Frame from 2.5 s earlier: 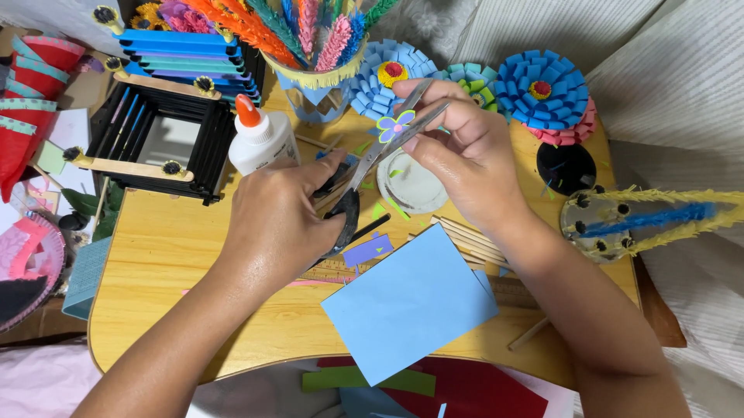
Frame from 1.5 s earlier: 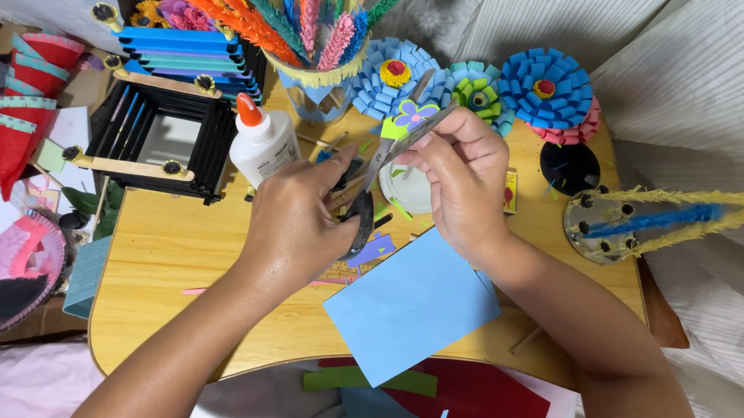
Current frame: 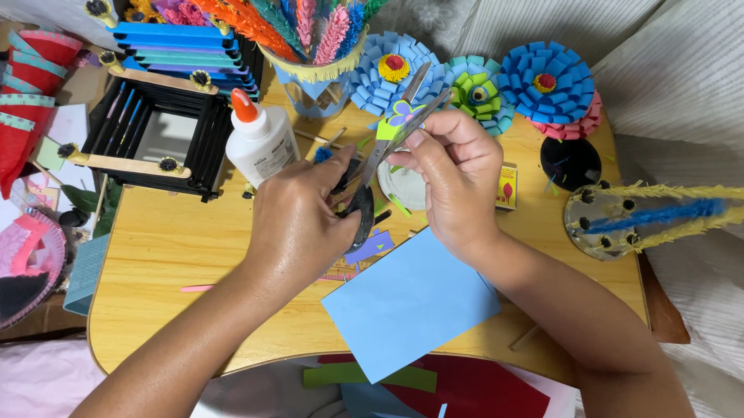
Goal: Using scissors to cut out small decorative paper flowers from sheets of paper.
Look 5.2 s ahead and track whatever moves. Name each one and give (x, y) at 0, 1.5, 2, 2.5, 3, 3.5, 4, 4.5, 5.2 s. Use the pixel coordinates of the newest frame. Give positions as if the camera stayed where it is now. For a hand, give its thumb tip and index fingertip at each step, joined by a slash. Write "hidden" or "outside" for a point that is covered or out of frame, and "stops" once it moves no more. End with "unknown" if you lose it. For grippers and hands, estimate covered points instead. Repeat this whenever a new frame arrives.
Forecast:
black-handled metal scissors: (371, 166) (370, 170) (308, 145) (328, 136) (363, 155) (368, 160) (367, 167) stops
small purple and green paper flower: (401, 117) (422, 105) (374, 155) (376, 163) (423, 105) (447, 80) (415, 106) stops
left hand: (345, 210)/(353, 150) (345, 216)/(351, 152) (362, 182)/(339, 148) (363, 194)/(348, 163) (358, 196)/(361, 175) (338, 215)/(348, 171) (342, 209)/(357, 174) (340, 211)/(351, 168) (340, 209)/(351, 169)
right hand: (413, 138)/(417, 142) (428, 114)/(433, 122) (380, 166)/(382, 167) (376, 166)/(372, 163) (430, 108)/(428, 100) (453, 94)/(456, 93) (424, 118)/(420, 113) (419, 123)/(418, 119) (418, 120)/(415, 122)

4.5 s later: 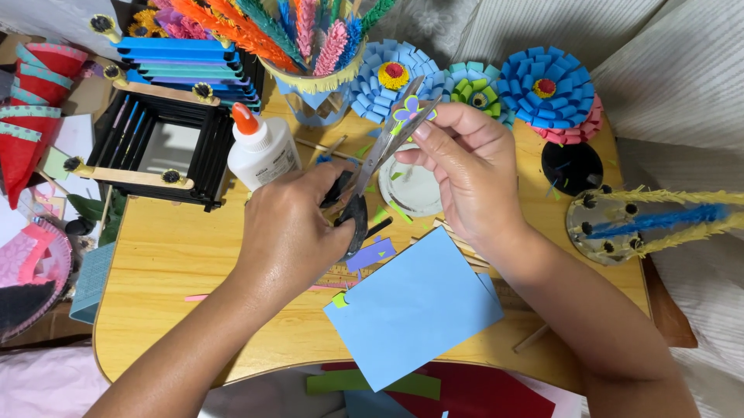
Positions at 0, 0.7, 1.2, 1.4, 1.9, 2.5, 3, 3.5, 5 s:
small purple and green paper flower: (413, 113) (414, 114) (403, 123) (403, 123) (403, 126) (397, 127) (416, 112) (396, 143) (407, 120)
right hand: (419, 129)/(417, 125) (417, 127)/(414, 129) (407, 133)/(410, 141) (407, 137)/(411, 140) (406, 134)/(407, 154) (396, 142)/(404, 157) (415, 136)/(417, 128) (400, 155)/(396, 144) (405, 143)/(412, 145)

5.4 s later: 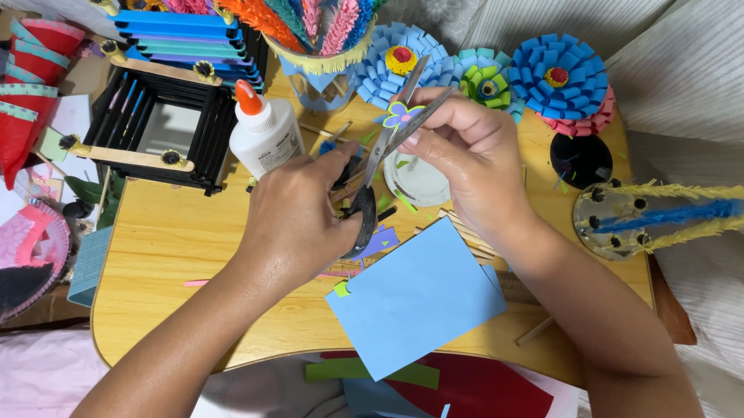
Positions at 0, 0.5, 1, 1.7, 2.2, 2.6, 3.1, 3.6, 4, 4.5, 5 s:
black-handled metal scissors: (373, 160) (372, 159) (369, 158) (369, 159) (369, 160) (370, 161) (370, 162) (373, 170) (345, 141) (334, 127) (341, 133)
small purple and green paper flower: (403, 117) (436, 89) (416, 110) (398, 120) (399, 121) (396, 125) (396, 128) (412, 113) (405, 117) (379, 144) (374, 153)
left hand: (351, 210)/(355, 142) (349, 208)/(350, 139) (347, 209)/(344, 134) (345, 209)/(348, 137) (347, 212)/(347, 134) (347, 213)/(346, 135) (345, 213)/(346, 137) (354, 212)/(362, 155) (365, 169)/(345, 136) (373, 166)/(338, 132) (361, 165)/(341, 138)
right hand: (404, 137)/(411, 146) (435, 114)/(429, 115) (414, 127)/(416, 130) (404, 133)/(402, 146) (406, 136)/(406, 145) (405, 140)/(401, 144) (405, 141)/(408, 152) (416, 128)/(411, 122) (405, 131)/(403, 138) (379, 156)/(382, 172) (377, 163)/(373, 171)

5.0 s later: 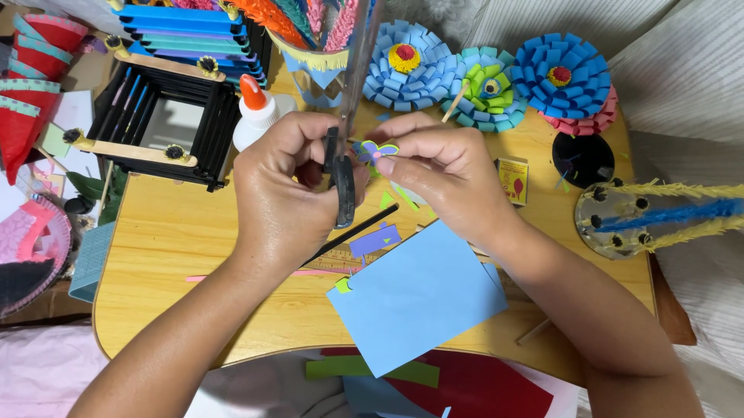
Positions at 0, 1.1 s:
black-handled metal scissors: (345, 134) (371, 188)
small purple and green paper flower: (378, 153) (471, 74)
left hand: (364, 165)/(345, 138) (320, 233)/(346, 184)
right hand: (381, 164)/(376, 171) (471, 86)/(510, 73)

